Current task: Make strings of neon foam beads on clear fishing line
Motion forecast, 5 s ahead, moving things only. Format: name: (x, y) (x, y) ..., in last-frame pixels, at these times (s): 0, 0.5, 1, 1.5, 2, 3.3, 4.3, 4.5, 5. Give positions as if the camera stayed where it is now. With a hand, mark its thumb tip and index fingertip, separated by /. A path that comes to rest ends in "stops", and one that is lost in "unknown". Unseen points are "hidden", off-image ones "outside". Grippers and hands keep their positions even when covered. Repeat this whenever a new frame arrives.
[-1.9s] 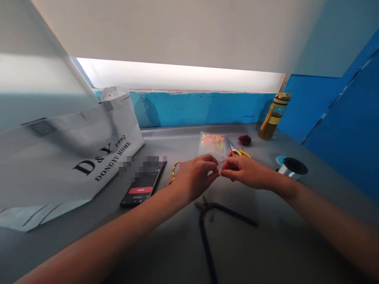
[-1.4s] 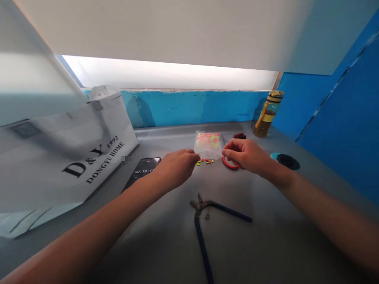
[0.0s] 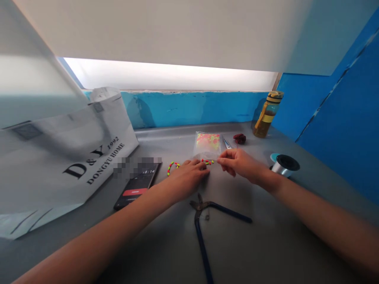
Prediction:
length of clear fishing line: (216, 161) (215, 165) (215, 166) (215, 167) (215, 165) (213, 169) stops
right hand: (218, 161)/(221, 165) (216, 167)/(220, 169) (216, 168)/(220, 169) (216, 168)/(220, 170) (217, 166)/(220, 168) (216, 170)/(218, 172) (213, 172)/(217, 176) stops

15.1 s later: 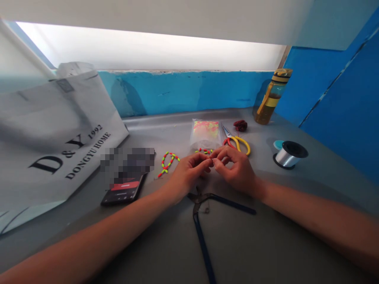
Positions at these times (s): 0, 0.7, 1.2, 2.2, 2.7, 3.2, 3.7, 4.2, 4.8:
right hand: (216, 162)/(219, 166) (216, 162)/(219, 166) (216, 162)/(220, 166) (215, 161)/(218, 166) (215, 162)/(219, 166) (216, 161)/(219, 166) (217, 158)/(217, 159) (215, 158)/(215, 159) (216, 161)/(216, 164)

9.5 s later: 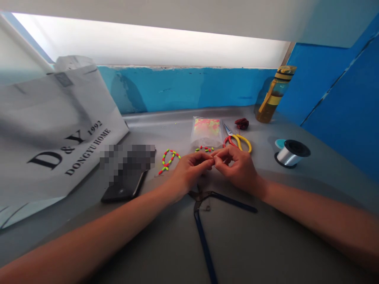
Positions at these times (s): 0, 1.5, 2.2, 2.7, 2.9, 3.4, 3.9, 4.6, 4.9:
left hand: (215, 162)/(215, 165) (213, 157)/(210, 159) (205, 150)/(201, 142) (216, 162)/(210, 150) (216, 162)/(211, 151) (215, 163)/(215, 156) (216, 161)/(218, 163) (214, 159)/(213, 162) (214, 159)/(213, 162)
right hand: (217, 159)/(216, 161) (214, 158)/(213, 158) (214, 154)/(216, 157) (212, 157)/(212, 161) (213, 158)/(216, 162) (215, 154)/(219, 159) (212, 155)/(215, 157) (215, 151)/(218, 158) (216, 153)/(216, 157)

